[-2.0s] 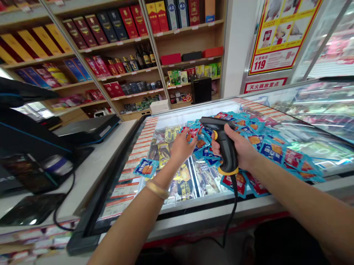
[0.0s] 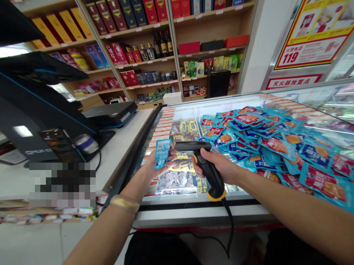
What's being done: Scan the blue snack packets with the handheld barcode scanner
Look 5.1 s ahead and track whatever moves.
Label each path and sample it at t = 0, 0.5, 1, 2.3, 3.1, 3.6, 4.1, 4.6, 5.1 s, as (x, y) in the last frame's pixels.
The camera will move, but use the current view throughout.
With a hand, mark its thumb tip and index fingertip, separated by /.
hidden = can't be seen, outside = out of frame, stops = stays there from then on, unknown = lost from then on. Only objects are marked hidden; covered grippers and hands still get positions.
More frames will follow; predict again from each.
black and yellow barcode scanner: (206, 165) (225, 159) (284, 174) (273, 172) (276, 174) (278, 180) (280, 188) (282, 193) (281, 191)
blue snack packet with navy label: (162, 153) (175, 153) (236, 171) (236, 174) (232, 170) (218, 162) (217, 160) (226, 167) (220, 167)
left hand: (167, 143)/(171, 149) (182, 143)/(179, 151) (224, 155)/(223, 160) (213, 175)/(215, 173) (230, 177)/(223, 154) (214, 166)/(209, 149) (207, 155)/(213, 157) (218, 160)/(221, 162) (210, 159)/(213, 158)
right hand: (200, 148)/(195, 163) (223, 139)/(211, 154) (291, 158)/(264, 162) (278, 154)/(263, 166) (281, 154)/(266, 165) (285, 162)/(264, 169) (283, 172)/(261, 177) (277, 183)/(262, 183) (282, 176)/(262, 180)

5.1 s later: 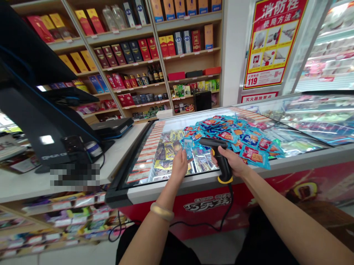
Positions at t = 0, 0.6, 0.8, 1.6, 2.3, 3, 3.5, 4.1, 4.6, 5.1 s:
black and yellow barcode scanner: (221, 158) (176, 164) (176, 165) (243, 156) (239, 156) (221, 160) (217, 163) (195, 164) (181, 167) (243, 163)
blue snack packet with navy label: (188, 149) (140, 159) (140, 159) (138, 159) (138, 159) (138, 159) (138, 159) hidden hidden hidden
blue snack packet with red label: hidden hidden hidden (224, 157) (205, 160) (185, 151) (189, 150) (163, 153) (147, 154) (143, 155)
left hand: (185, 148)/(189, 150) (138, 163)/(137, 157) (140, 163)/(139, 157) (226, 165)/(221, 154) (205, 167)/(205, 157) (183, 148)/(184, 149) (193, 153)/(192, 152) (145, 151)/(146, 145) (146, 161)/(144, 152) (206, 155)/(205, 139)
right hand: (217, 147)/(214, 155) (173, 149)/(169, 160) (172, 151)/(169, 161) (242, 142)/(234, 149) (238, 142)/(232, 151) (218, 146)/(213, 156) (212, 150)/(209, 161) (190, 149)/(187, 160) (177, 151)/(174, 162) (245, 147)/(234, 157)

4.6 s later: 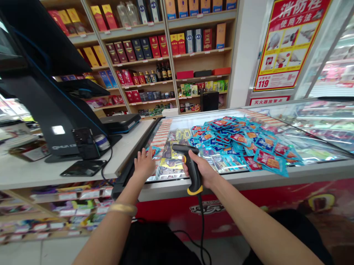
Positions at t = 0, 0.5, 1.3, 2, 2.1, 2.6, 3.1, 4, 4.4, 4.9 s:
black and yellow barcode scanner: (192, 166) (262, 166) (312, 175) (234, 167) (233, 167) (230, 166) (189, 166) (295, 181) (324, 185) (303, 181)
blue snack packet with red label: (270, 161) (270, 161) (271, 163) (201, 150) (201, 149) (196, 145) (144, 153) stops
blue snack packet with navy label: hidden hidden hidden (276, 162) (276, 162) (276, 162) (276, 162) (277, 162) (278, 162) (242, 149)
left hand: (153, 158)/(151, 148) (218, 155)/(218, 139) (271, 172)/(268, 154) (210, 153)/(206, 153) (209, 153)/(206, 153) (196, 149)/(194, 146) (152, 155)/(143, 149) (251, 167)/(248, 149) (279, 174)/(279, 161) (241, 146)/(240, 148)
right hand: (188, 149)/(184, 161) (265, 150)/(250, 160) (321, 160)/(298, 167) (231, 151)/(222, 163) (229, 150)/(222, 163) (226, 149)/(220, 162) (188, 147)/(183, 160) (301, 165)/(279, 171) (341, 172)/(312, 176) (315, 166)/(291, 171)

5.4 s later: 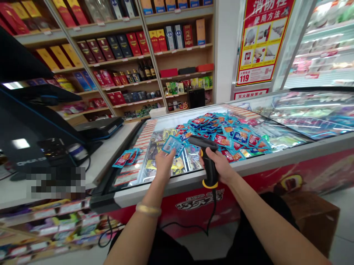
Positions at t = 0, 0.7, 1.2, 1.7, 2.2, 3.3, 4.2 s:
black and yellow barcode scanner: (208, 159) (196, 163) (184, 164) (167, 167) (187, 160) (246, 154) (198, 164)
blue snack packet with navy label: (172, 145) (173, 146) (145, 151) (126, 155) stops
blue snack packet with red label: hidden hidden hidden hidden hidden (207, 135) (173, 151)
left hand: (178, 149)/(175, 147) (177, 154)/(177, 149) (144, 156)/(144, 145) (135, 162)/(131, 152) (151, 149)/(146, 137) (206, 140)/(208, 141) (173, 154)/(174, 155)
right hand: (206, 148)/(201, 156) (189, 152)/(188, 161) (179, 153)/(178, 162) (161, 153)/(161, 164) (186, 146)/(180, 156) (251, 142)/(239, 148) (192, 150)/(191, 161)

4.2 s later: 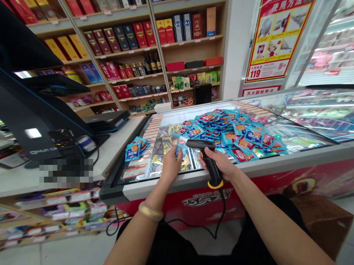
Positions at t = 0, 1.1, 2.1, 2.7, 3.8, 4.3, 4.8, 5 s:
black and yellow barcode scanner: (210, 161) (185, 161) (220, 148) (211, 156) (175, 166) (174, 166) (215, 151) (222, 150)
blue snack packet with red label: (181, 146) (141, 142) (134, 145) stops
blue snack packet with red label: hidden hidden (178, 128) (182, 141) (124, 156) (127, 160) (131, 165) (131, 165)
left hand: (181, 150)/(182, 151) (145, 147)/(138, 139) (174, 131)/(176, 135) (185, 146)/(183, 145) (133, 157)/(129, 148) (137, 158)/(136, 148) (171, 152)/(168, 136) (189, 151)/(187, 135)
right hand: (204, 147)/(201, 158) (181, 147)/(180, 157) (219, 133)/(214, 144) (207, 143)/(202, 153) (169, 150)/(168, 162) (167, 150)/(167, 162) (211, 137)/(207, 147) (219, 135)/(215, 145)

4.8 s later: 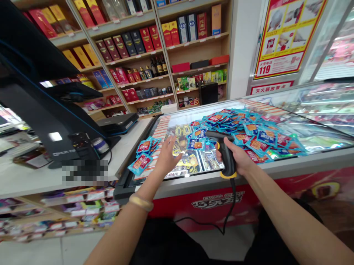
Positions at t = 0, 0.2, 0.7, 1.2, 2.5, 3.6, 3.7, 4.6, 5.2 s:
black and yellow barcode scanner: (226, 152) (233, 151) (230, 154) (230, 157) (197, 163) (234, 151) (233, 152) (232, 155) (203, 157)
blue snack packet with navy label: hidden (196, 143) (188, 139) (193, 141) (148, 157) (146, 157) (146, 157) (146, 157) hidden
blue snack packet: hidden hidden hidden hidden hidden (195, 135) (192, 134) (194, 138) (149, 139)
left hand: (180, 153)/(176, 137) (197, 152)/(195, 136) (190, 142)/(191, 144) (195, 147)/(194, 146) (151, 158)/(144, 149) (195, 136)/(196, 134) (191, 134)/(193, 135) (191, 137)/(193, 138) (148, 140)/(150, 136)
right hand: (222, 137)/(217, 148) (230, 135)/(225, 146) (226, 139)/(222, 150) (224, 146)/(219, 155) (190, 147)/(190, 158) (230, 135)/(226, 146) (229, 136)/(225, 147) (222, 141)/(222, 153) (198, 141)/(196, 152)

